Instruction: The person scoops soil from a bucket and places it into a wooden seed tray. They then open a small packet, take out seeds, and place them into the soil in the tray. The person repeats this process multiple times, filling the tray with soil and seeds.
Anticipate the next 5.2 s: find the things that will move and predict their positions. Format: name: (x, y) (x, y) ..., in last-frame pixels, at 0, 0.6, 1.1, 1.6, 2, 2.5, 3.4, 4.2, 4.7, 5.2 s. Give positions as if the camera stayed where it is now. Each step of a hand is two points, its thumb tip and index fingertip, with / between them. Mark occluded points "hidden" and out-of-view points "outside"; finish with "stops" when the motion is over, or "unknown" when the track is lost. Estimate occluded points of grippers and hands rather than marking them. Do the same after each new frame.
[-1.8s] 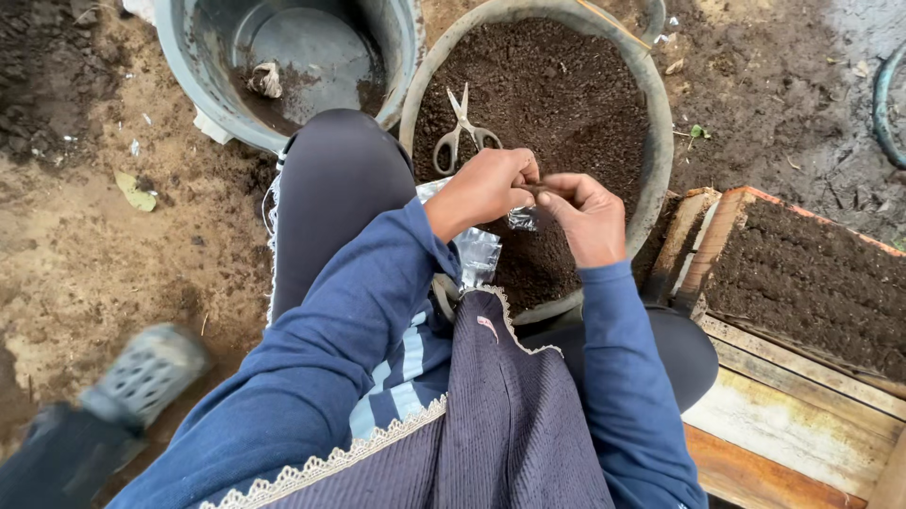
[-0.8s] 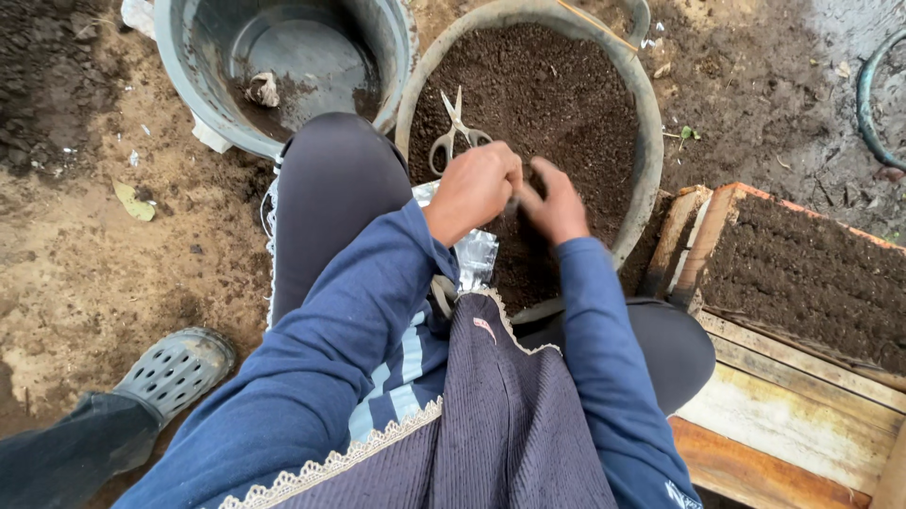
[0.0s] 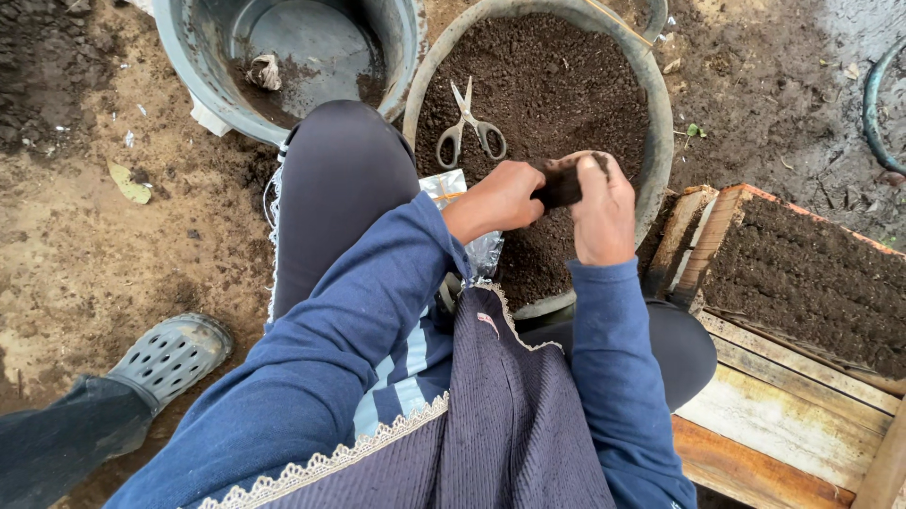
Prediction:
small clear plastic seedling bag: (546, 195) (551, 193) (551, 209) (567, 215) (826, 305) hidden hidden hidden hidden hidden
small clear plastic seedling bag: hidden hidden hidden hidden hidden hidden hidden (517, 213) (519, 209) (525, 189)
left hand: (540, 200)/(529, 205) (555, 218)/(552, 198) (559, 231)/(565, 205) (556, 227)/(568, 208) (672, 280)/(708, 255) (776, 350)/(805, 360) (481, 237)/(491, 203) (524, 204)/(516, 188) (526, 181)/(521, 187) (522, 171)/(520, 162)
right hand: (584, 159)/(563, 162) (543, 220)/(562, 173) (647, 136)/(620, 173) (557, 242)/(575, 182) (806, 314)/(833, 298) (891, 365)/(882, 375) (565, 287)/(573, 218) (527, 200)/(525, 196) (529, 194)/(532, 195) (534, 181)/(545, 182)

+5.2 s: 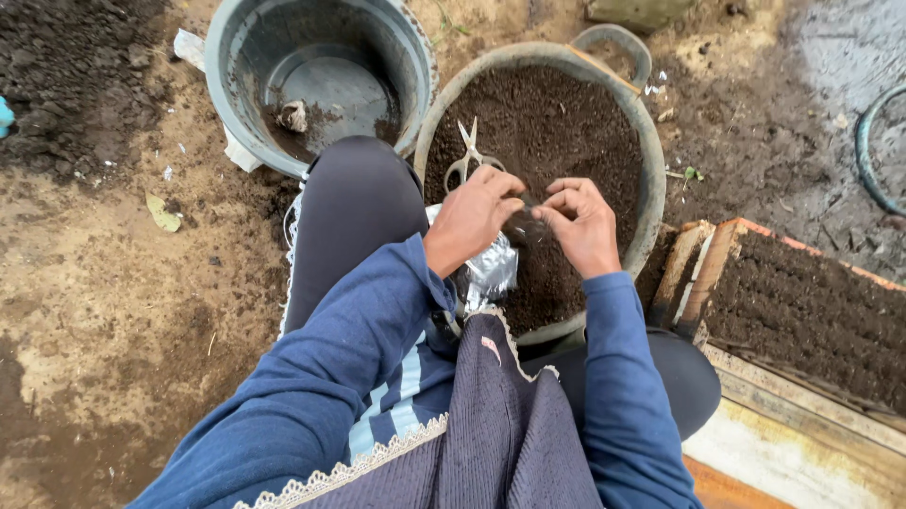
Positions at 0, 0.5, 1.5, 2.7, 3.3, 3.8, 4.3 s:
small clear plastic seedling bag: (525, 218) (530, 239) (511, 215) (551, 235) (542, 230) (548, 239) (590, 250)
left hand: (522, 200)/(521, 193) (534, 220)/(529, 218) (501, 205)/(500, 214) (547, 227)/(565, 222) (554, 250)/(558, 221) (556, 260)/(557, 240) (576, 261)/(583, 235)
right hand: (534, 210)/(544, 211) (541, 231)/(547, 231) (557, 203)/(565, 186) (562, 251)/(555, 234) (556, 235)/(554, 222) (597, 176)/(589, 211) (585, 265)/(594, 236)

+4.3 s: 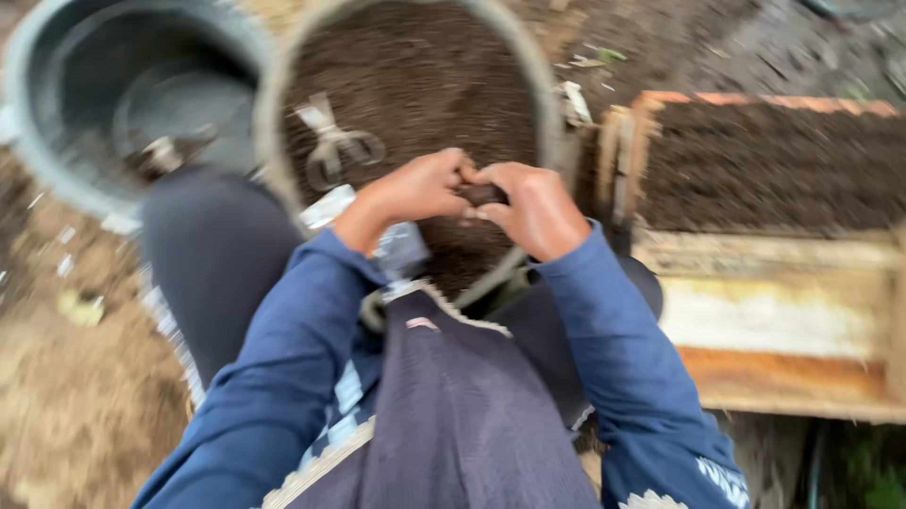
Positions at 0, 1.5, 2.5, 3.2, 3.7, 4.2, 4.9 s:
loose stack of clear plastic bags: (403, 247) (403, 247) (408, 202) (403, 224) (392, 215) (380, 261) (380, 261)
left hand: (473, 211)/(475, 178) (410, 203)/(410, 170) (399, 137)/(418, 159) (393, 192)/(376, 170) (393, 173)/(389, 171) (406, 165)/(402, 176) (403, 196)/(390, 207)
right hand: (479, 213)/(474, 180) (668, 131)/(686, 101) (410, 152)/(423, 187) (450, 273)/(426, 191) (451, 156)/(453, 146) (416, 171)/(418, 158) (399, 219)/(404, 212)

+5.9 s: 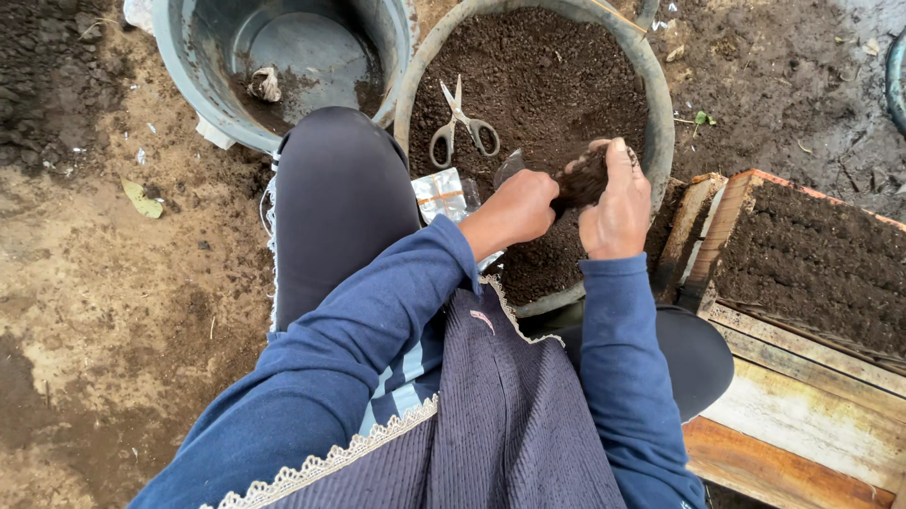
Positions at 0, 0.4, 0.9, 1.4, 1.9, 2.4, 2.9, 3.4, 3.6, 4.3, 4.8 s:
small clear plastic seedling bag: (555, 206) (559, 200) (560, 182) (560, 211) (578, 214) (898, 317) hidden hidden hidden hidden hidden
small clear plastic seedling bag: (510, 167) (510, 167) (510, 167) (510, 167) (510, 167) (510, 167) (510, 167) (510, 167) (500, 184) (531, 191) (527, 181)
left hand: (550, 205)/(540, 213) (558, 207)/(562, 205) (562, 216)/(555, 203) (570, 237)/(574, 208) (572, 238)/(581, 215) (693, 280)/(733, 256) (782, 342)/(816, 351) (542, 150)/(537, 139) (496, 182)/(489, 158) (540, 160)/(538, 162) (526, 169)/(512, 184)
right hand: (619, 142)/(593, 148) (573, 212)/(563, 198) (557, 231)/(569, 174) (655, 137)/(630, 170) (579, 227)/(586, 186) (878, 325)/outside outside (833, 190)/(833, 181) (690, 150)/(695, 131) (549, 165)/(554, 152) (516, 192)/(528, 189)

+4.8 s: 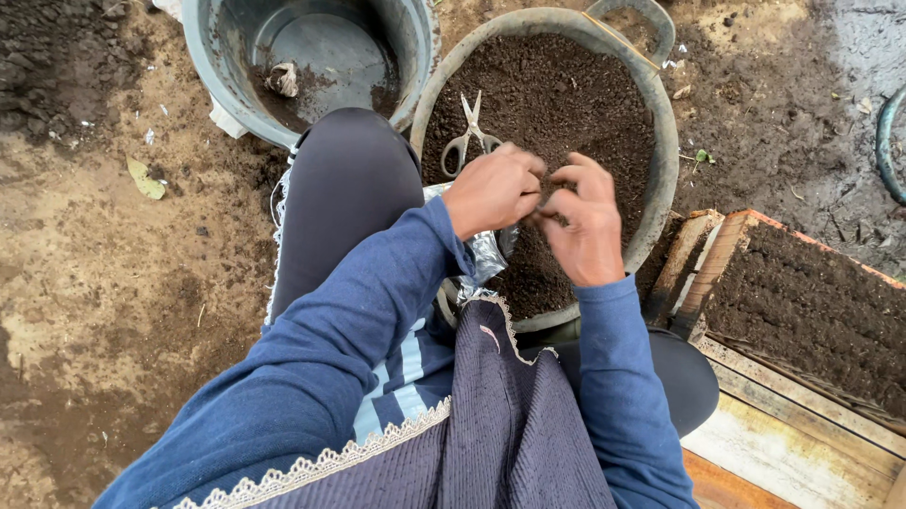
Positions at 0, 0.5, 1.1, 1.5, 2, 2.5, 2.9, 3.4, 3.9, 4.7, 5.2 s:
small clear plastic seedling bag: (542, 202) (529, 208) (543, 199) (547, 197) (549, 203) (553, 210) (644, 238) outside hidden hidden hidden
left hand: (538, 190)/(523, 203) (525, 194)/(523, 203) (543, 203)/(536, 211) (545, 211)/(556, 184) (567, 224)/(569, 197) (566, 232)/(570, 208) (570, 232)/(581, 188) (729, 323)/(784, 331) (788, 379)/(818, 391) (780, 366)/(837, 391) (730, 249)/(756, 219)
right hand: (528, 211)/(539, 209) (556, 174)/(560, 170) (576, 174)/(560, 174) (566, 223)/(565, 200) (635, 170)/(616, 179) (610, 153)/(586, 183) (607, 246)/(620, 221) outside outside outside (722, 373)/(717, 355)

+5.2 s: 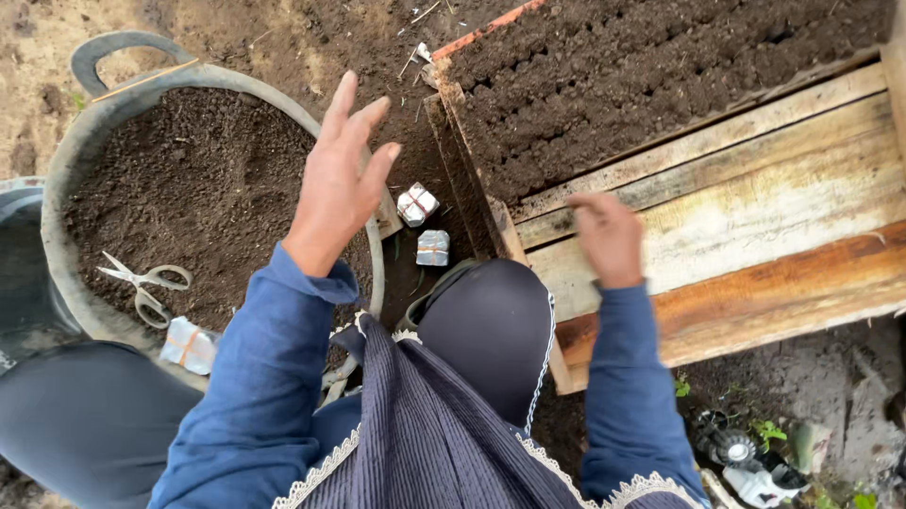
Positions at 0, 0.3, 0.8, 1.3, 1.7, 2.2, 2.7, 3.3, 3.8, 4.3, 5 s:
left hand: (400, 151)/(391, 98) (408, 186)/(404, 140) (398, 207)/(396, 163) (396, 207)/(397, 165) (396, 205)/(396, 164) (393, 204)/(394, 165) (393, 205)/(394, 166) (403, 210)/(409, 168) (363, 186)/(359, 149) (297, 272)/(276, 250) (256, 252)/(245, 239)
right hand: (590, 208)/(573, 195) (536, 219)/(530, 193) (568, 201)/(575, 175) (608, 185)/(616, 162) (643, 164)/(656, 140) (683, 146)/(692, 124) (714, 124)/(738, 100) (828, 120)/(885, 89) (748, 75)/(791, 37) (364, 119)/(342, 101) (261, 228)/(265, 214)

